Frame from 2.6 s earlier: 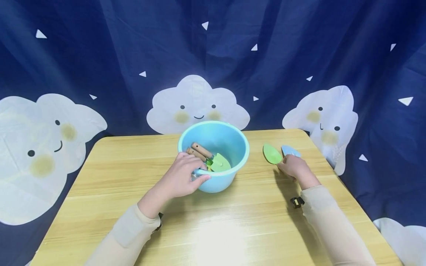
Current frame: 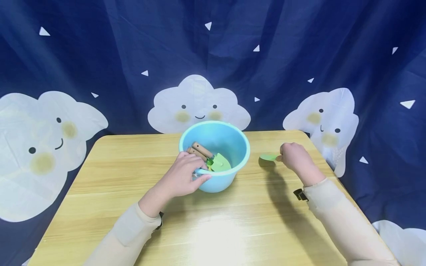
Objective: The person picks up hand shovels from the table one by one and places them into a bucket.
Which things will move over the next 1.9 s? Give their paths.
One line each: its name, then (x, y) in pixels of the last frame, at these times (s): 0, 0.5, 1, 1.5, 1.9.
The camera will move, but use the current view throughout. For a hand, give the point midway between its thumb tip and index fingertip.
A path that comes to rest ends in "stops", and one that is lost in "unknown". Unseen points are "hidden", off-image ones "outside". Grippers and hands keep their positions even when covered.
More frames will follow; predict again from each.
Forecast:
green trowel with wooden handle: (273, 157) (272, 160) (270, 162) (278, 147) (282, 130)
right hand: (281, 159) (279, 159) (277, 154) (285, 139) (288, 122)

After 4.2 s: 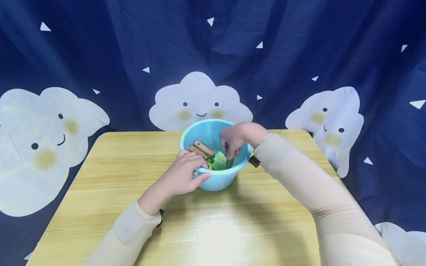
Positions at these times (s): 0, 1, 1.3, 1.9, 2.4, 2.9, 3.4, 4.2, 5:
green trowel with wooden handle: (228, 165) (226, 163) (225, 162) (222, 159) stops
right hand: (231, 155) (228, 158) (227, 153) (222, 147) (219, 151) (220, 149) (220, 147) (218, 147) (232, 138)

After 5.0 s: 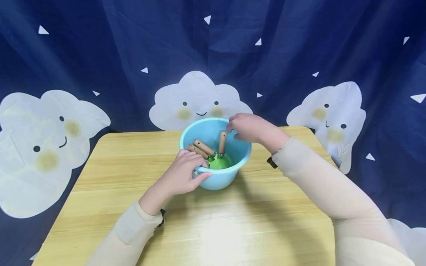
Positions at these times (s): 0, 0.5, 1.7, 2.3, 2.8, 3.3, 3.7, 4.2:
right hand: (231, 137) (252, 133) (298, 149) (306, 159) (307, 166) (304, 173) (304, 174) (307, 163)

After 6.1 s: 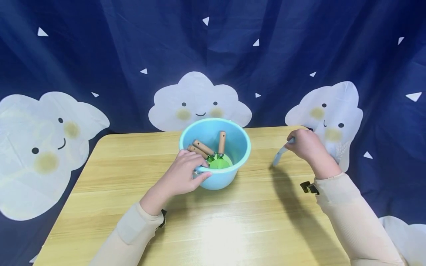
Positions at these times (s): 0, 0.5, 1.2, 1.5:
light blue plastic shovel: (284, 149) (279, 149) (281, 129) (282, 120)
right hand: (286, 143) (284, 142) (287, 120) (290, 110)

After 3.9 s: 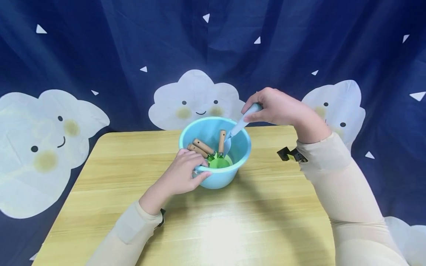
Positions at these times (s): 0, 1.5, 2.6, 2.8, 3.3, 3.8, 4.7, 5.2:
light blue plastic shovel: (237, 129) (220, 152) (219, 157) (220, 156) (220, 158) (225, 158) stops
right hand: (245, 118) (224, 145) (220, 153) (220, 154) (221, 154) (226, 155) (226, 158) (230, 150)

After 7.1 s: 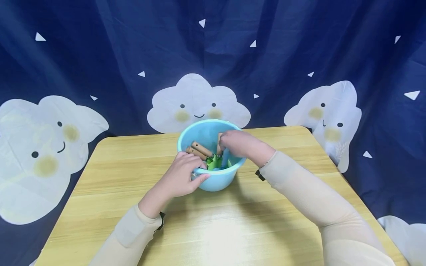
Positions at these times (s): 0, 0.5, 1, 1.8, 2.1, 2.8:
right hand: (225, 152) (231, 149) (233, 148) (228, 159) (223, 170) (221, 174)

